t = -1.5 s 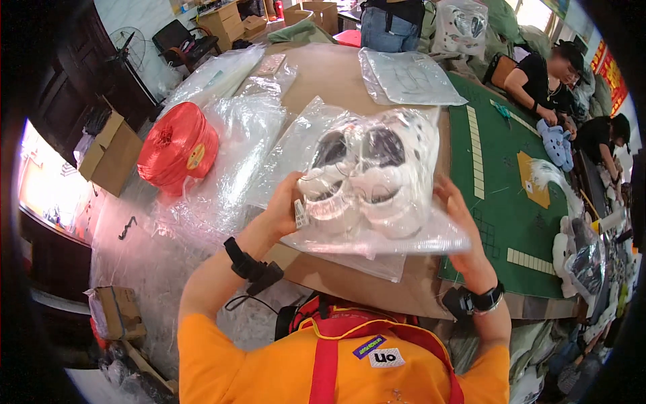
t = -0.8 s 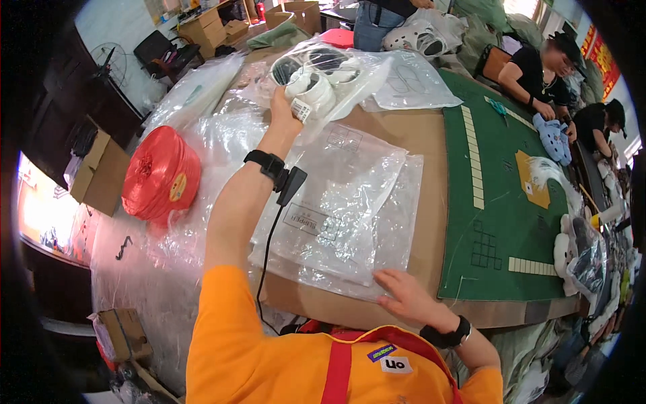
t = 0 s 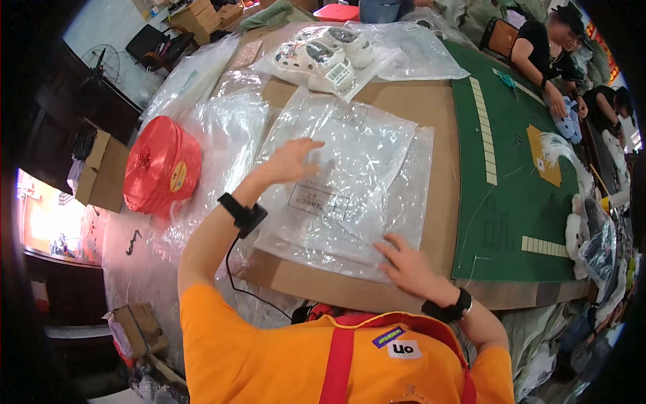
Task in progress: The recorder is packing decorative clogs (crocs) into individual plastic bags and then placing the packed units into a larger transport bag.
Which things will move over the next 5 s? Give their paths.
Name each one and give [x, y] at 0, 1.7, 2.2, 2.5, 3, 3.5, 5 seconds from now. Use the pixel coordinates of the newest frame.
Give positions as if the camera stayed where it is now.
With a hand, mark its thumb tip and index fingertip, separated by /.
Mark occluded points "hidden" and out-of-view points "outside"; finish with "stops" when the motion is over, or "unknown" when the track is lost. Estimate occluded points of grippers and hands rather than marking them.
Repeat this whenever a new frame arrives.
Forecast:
empty frosted slipper bag: [335, 180] [378, 203] [374, 185] [368, 188] [366, 195] [362, 203] [389, 205]
left hand: [318, 166]/[321, 141] [365, 254]/[392, 246] [289, 235]/[324, 225] [312, 244]/[337, 234] [357, 273]/[371, 261] [367, 276]/[379, 267] [391, 290]/[413, 288]
right hand: [382, 265]/[379, 245] [460, 244]/[456, 231] [419, 265]/[408, 255] [403, 267]/[394, 251] [408, 276]/[404, 259] [406, 284]/[402, 274] [564, 263]/[562, 255]

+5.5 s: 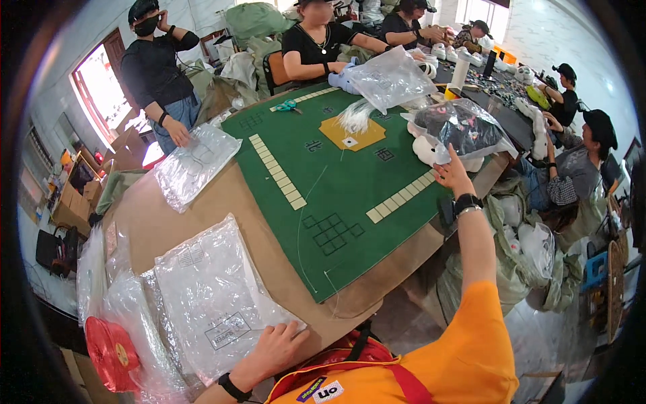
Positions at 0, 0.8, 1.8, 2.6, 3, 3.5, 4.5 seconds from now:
bagged pair of black clogs: [462, 129] [396, 204] [374, 226] [369, 240] [345, 256] [338, 265] [332, 260]
left hand: [294, 346]/[306, 332] [311, 331]/[320, 309] [325, 251]/[309, 241] [308, 241]/[310, 247] [274, 210]/[279, 209] [366, 341]/[373, 314] [346, 327]/[347, 313]
right hand: [449, 147]/[440, 154] [363, 238]/[354, 235] [437, 223]/[429, 218] [436, 248]/[430, 240] [396, 292]/[394, 277] [395, 297]/[388, 295] [444, 262]/[437, 257]

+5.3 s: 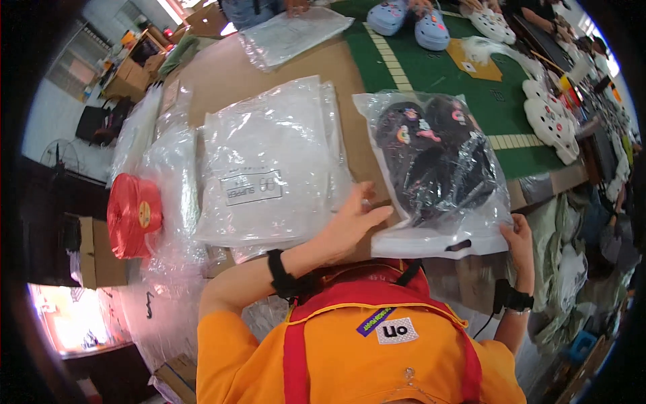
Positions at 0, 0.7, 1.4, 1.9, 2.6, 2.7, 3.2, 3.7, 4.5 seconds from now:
bagged pair of black clogs: [436, 167] [432, 172] [450, 133] [443, 147] [337, 159] [338, 161] [341, 166] [341, 165] [352, 158]
left hand: [387, 214]/[377, 188] [407, 237]/[407, 240] [402, 158]/[408, 157] [391, 179]/[399, 181] [284, 214]/[292, 213] [287, 219]/[295, 221] [359, 255]/[364, 227] [358, 240]/[359, 229] [364, 239]/[365, 235]
right hand: [504, 224]/[505, 220] [474, 224]/[476, 222] [490, 182]/[495, 173] [471, 213]/[466, 201] [411, 200]/[410, 193] [420, 205]/[420, 197] [427, 223]/[419, 222] [429, 227]/[420, 225] [415, 229]/[404, 229]

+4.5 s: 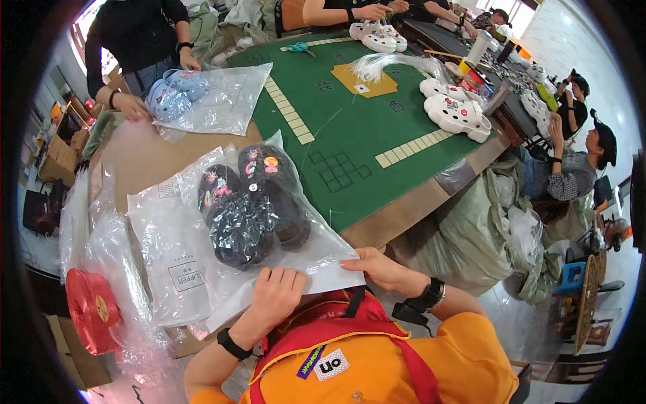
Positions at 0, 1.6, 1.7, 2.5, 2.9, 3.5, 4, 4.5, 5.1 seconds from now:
bagged pair of black clogs: [260, 217] [225, 231] [226, 231] [145, 161] [94, 176] [154, 143] stops
white clog with pink flower charm: hidden hidden hidden [474, 145] [474, 145] [474, 145] [470, 156] [361, 170] [317, 172]
white clog with green charms: hidden hidden hidden [483, 91] [483, 91] [483, 91] [483, 91] [475, 115] [438, 194]
left hand: [297, 286]/[296, 282] [269, 275]/[270, 249] [269, 274]/[270, 247] [63, 182]/[71, 173] [43, 162]/[49, 154] [160, 168]/[160, 159] [172, 195]/[169, 180] [321, 239]/[317, 181] [299, 222]/[266, 179]
right hand: [341, 262]/[332, 265] [303, 275]/[301, 267] [303, 274]/[301, 266] [321, 252]/[316, 241] [326, 246]/[321, 232] [322, 249]/[320, 235] [479, 171]/[497, 175] [369, 208]/[393, 182] [438, 199]/[463, 191]

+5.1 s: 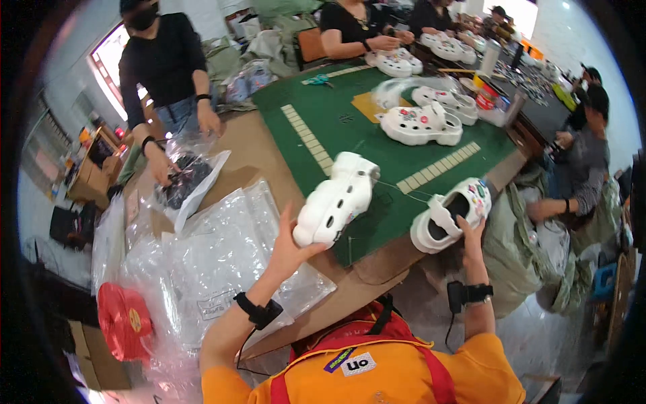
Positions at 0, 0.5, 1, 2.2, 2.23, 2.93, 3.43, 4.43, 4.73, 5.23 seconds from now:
white clog with pink flower charm: [336, 202] [304, 195] [273, 168] [298, 190] stops
white clog with green charms: [451, 214] [389, 185] [333, 131] [343, 139] [345, 140] [340, 168] [333, 175] [339, 174] stops
white clog with red charms: [446, 102] [446, 102] [446, 102] [446, 102] [439, 98] [416, 139] [412, 136] [408, 142] stops
crumpled clear plastic bag: [182, 149] [182, 149] [182, 149] [182, 149] [182, 149] [182, 149] [182, 149] [186, 178] [183, 210] [254, 228]
left hand: [323, 248]/[292, 210] [248, 191]/[265, 194] [219, 165]/[233, 172] [360, 182]/[351, 146] [360, 181]/[350, 147] [357, 209]/[351, 190] [345, 231]/[348, 204] [202, 201]/[201, 198] [246, 221]/[242, 202] [232, 246]/[205, 212]
right hand: [457, 217]/[481, 207] [413, 196]/[419, 163] [343, 132]/[336, 116] [421, 128]/[421, 110] [430, 120]/[431, 103] [436, 159]/[434, 154] [424, 139]/[422, 129] [352, 272]/[346, 266] [307, 270]/[292, 247] [320, 222]/[305, 210]

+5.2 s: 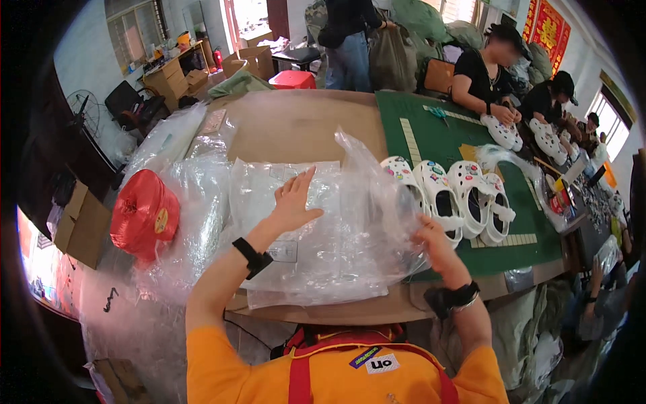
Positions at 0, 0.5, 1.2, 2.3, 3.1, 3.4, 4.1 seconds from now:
crumpled clear plastic bag: [382, 207] [394, 229] [362, 228] [356, 213] [357, 218] [376, 235] [381, 234]
left hand: [318, 210]/[313, 167] [320, 220]/[318, 201] [305, 244]/[304, 216] [337, 263]/[358, 259] [429, 195]/[442, 178] [440, 244]/[453, 225] [428, 227]/[442, 209]
right hand: [415, 233]/[406, 217] [443, 210]/[436, 200] [367, 311]/[359, 300] [422, 272]/[418, 246] [409, 291]/[402, 276] [430, 293]/[430, 281] [409, 315]/[403, 306]

